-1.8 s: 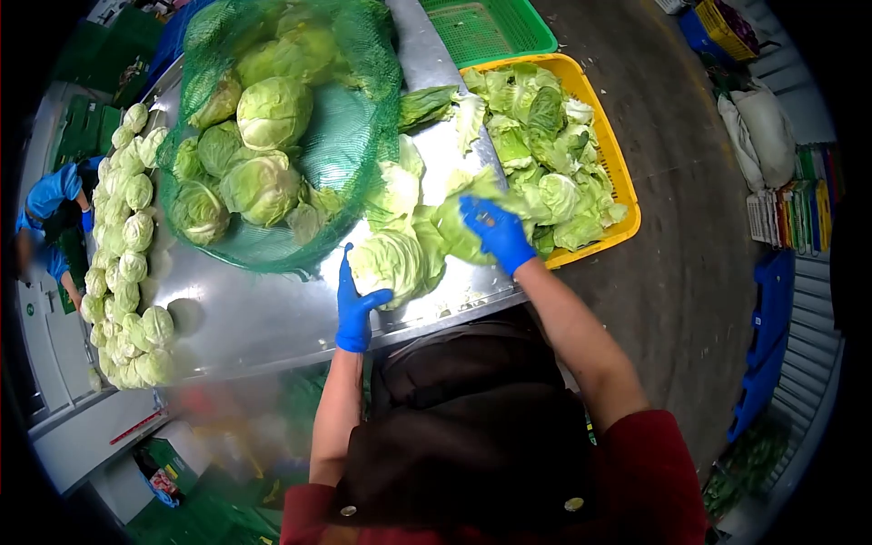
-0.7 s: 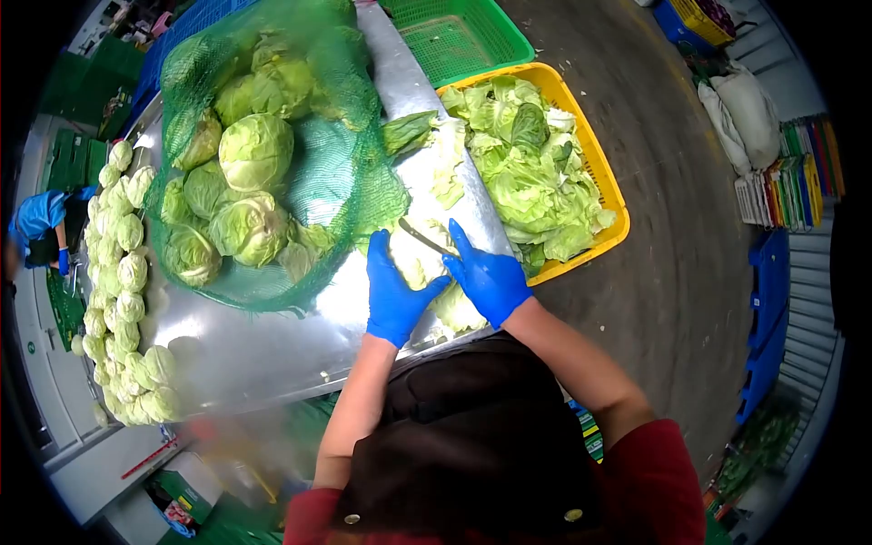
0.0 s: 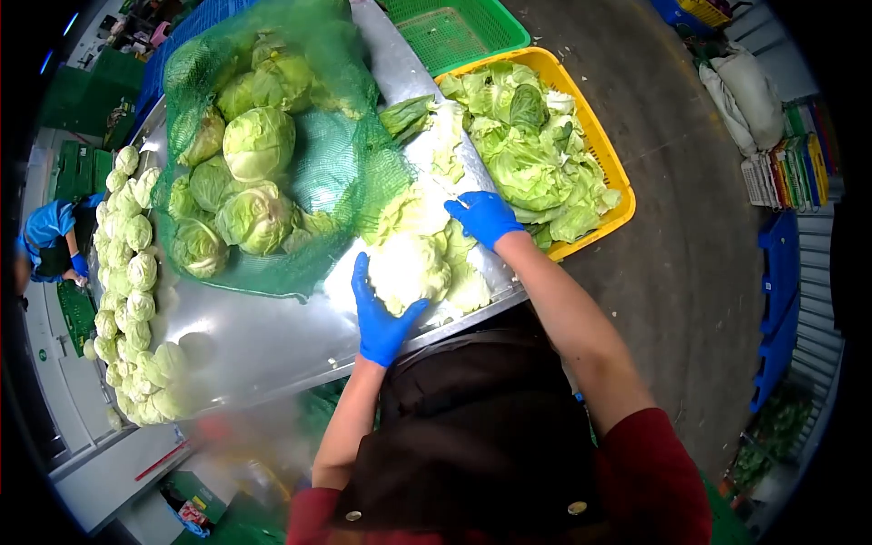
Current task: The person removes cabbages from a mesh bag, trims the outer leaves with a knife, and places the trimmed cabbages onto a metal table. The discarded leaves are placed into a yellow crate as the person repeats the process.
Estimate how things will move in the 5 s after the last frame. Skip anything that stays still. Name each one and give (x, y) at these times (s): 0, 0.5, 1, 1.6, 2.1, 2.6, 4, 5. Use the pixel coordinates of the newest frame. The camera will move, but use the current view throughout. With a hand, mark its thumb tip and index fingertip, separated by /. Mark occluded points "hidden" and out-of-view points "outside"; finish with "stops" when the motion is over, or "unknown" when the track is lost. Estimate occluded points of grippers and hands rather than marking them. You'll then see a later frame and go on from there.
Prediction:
large pale cabbage: (406, 270) (400, 274) (390, 275) (401, 272) (393, 269) (396, 267) (407, 291) (339, 311)
curved knife: (426, 226) (423, 224) (419, 223) (433, 210) (424, 204) (414, 255) (454, 166) (441, 288)
left hand: (428, 299)/(365, 255) (420, 305)/(359, 266) (408, 289)/(349, 262) (375, 286)/(367, 250) (353, 280)/(365, 249) (413, 282)/(351, 242) (373, 326)/(369, 274) (348, 297)/(324, 275)
right hand: (442, 206)/(456, 213) (450, 262)/(459, 252) (406, 239)/(434, 195) (418, 217)/(438, 194) (442, 233)/(440, 187) (442, 272)/(427, 215) (444, 215)/(447, 219) (411, 266)/(407, 265)

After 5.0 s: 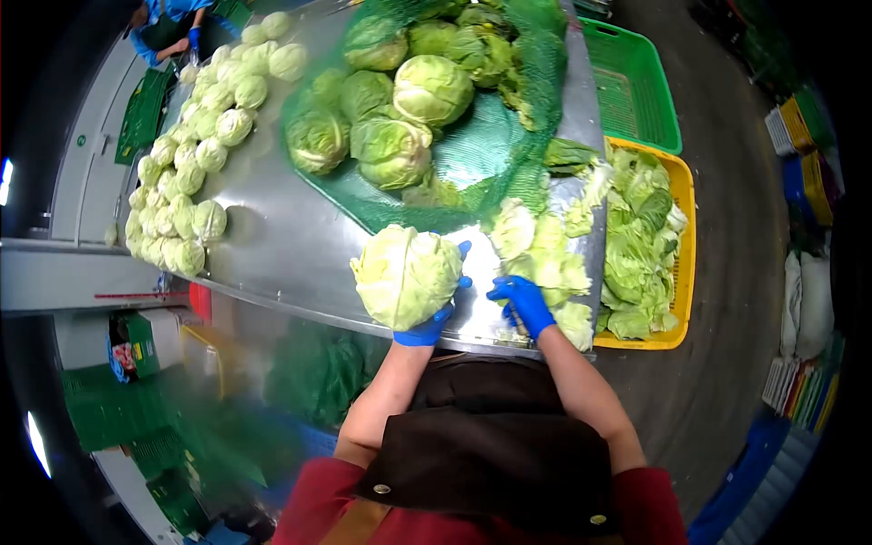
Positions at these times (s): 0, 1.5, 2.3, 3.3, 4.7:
large pale cabbage: (406, 277) (290, 58) stops
round green cabbage: (391, 151) (391, 151) (494, 237) (526, 247) (516, 289)
curved knife: (515, 313) (473, 146) (562, 217) hidden hidden
left hand: (455, 275)/(449, 244) (330, 124)/(339, 119) (484, 275)/(461, 219) (541, 260)/(515, 217) (516, 296)/(527, 231)
right hand: (504, 280)/(498, 277) (452, 143)/(455, 136) (527, 239)/(535, 229) (548, 282)/(555, 278) (573, 283)/(583, 261)

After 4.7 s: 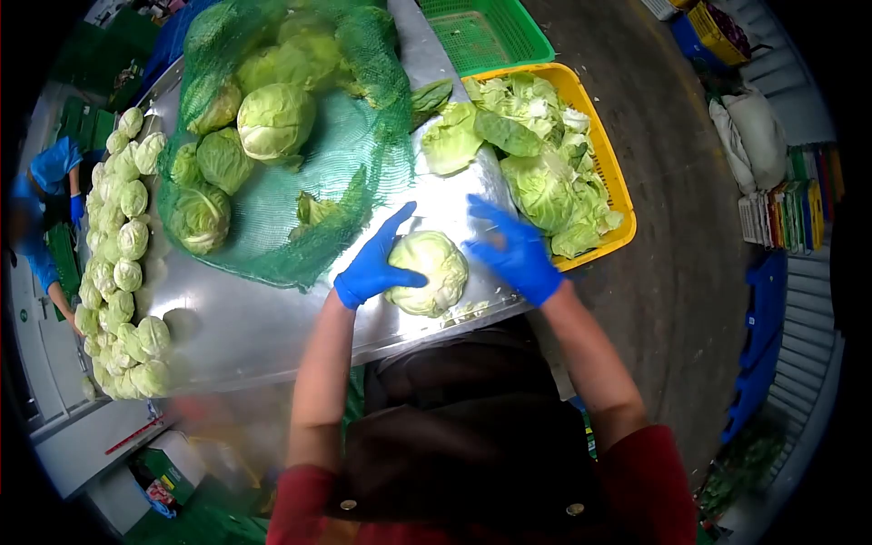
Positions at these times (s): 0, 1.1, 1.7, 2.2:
round green cabbage: (426, 272) (431, 254) (477, 218) (486, 239)
left hand: (426, 282)/(411, 212) (426, 297)/(404, 219) (498, 250)/(435, 192) (502, 265)/(456, 203)
right hand: (475, 243)/(479, 214) (448, 222)/(456, 181) (499, 230)/(518, 186) (515, 196)/(526, 208)

